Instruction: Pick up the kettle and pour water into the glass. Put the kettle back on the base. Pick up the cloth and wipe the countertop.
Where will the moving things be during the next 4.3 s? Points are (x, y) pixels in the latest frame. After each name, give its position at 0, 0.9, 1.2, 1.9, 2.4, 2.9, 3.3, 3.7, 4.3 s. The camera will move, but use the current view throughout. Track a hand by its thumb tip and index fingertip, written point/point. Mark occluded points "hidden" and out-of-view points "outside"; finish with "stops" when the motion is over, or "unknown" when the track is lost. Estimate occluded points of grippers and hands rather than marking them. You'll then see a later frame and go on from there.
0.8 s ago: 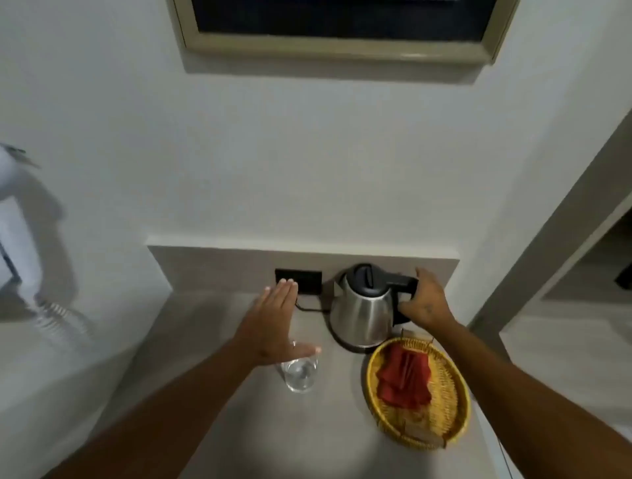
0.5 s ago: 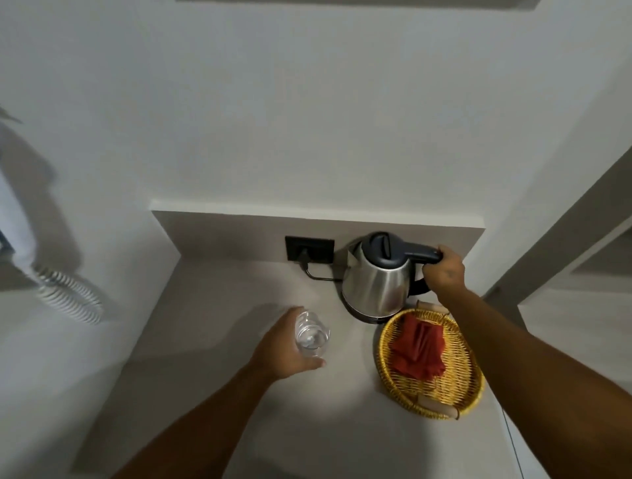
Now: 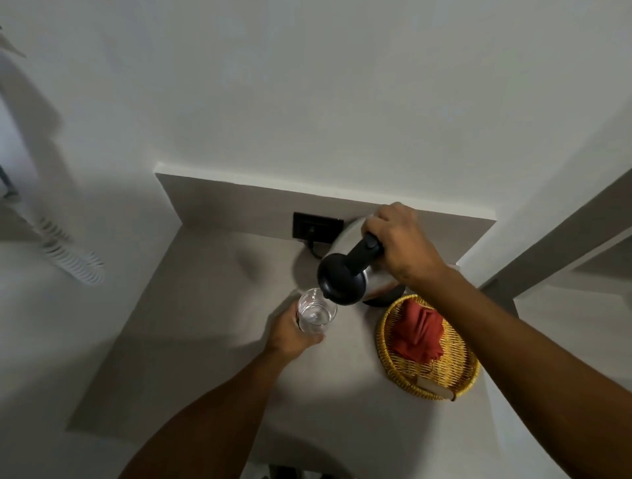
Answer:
stainless steel kettle with black handle: (362, 262) (358, 251) (360, 250) (374, 258) (388, 265) (382, 259) (390, 260) stops
red cloth: (418, 332) (418, 332) (418, 332) (418, 332) (418, 332) (418, 332) (418, 332) (418, 332) (414, 313)
left hand: (325, 343)/(314, 305) (322, 343)/(311, 309) (323, 343)/(313, 307) (322, 343)/(311, 306) (323, 342)/(312, 304) (325, 340)/(317, 306) (326, 339)/(316, 308) (324, 339)/(307, 296) (323, 344)/(305, 290)
right hand: (372, 241)/(369, 238) (340, 245)/(335, 239) (342, 243)/(335, 236) (355, 247)/(349, 236) (407, 245)/(405, 232) (423, 243)/(421, 233) (433, 250)/(434, 239) (401, 310)/(428, 298) (400, 312)/(417, 297)

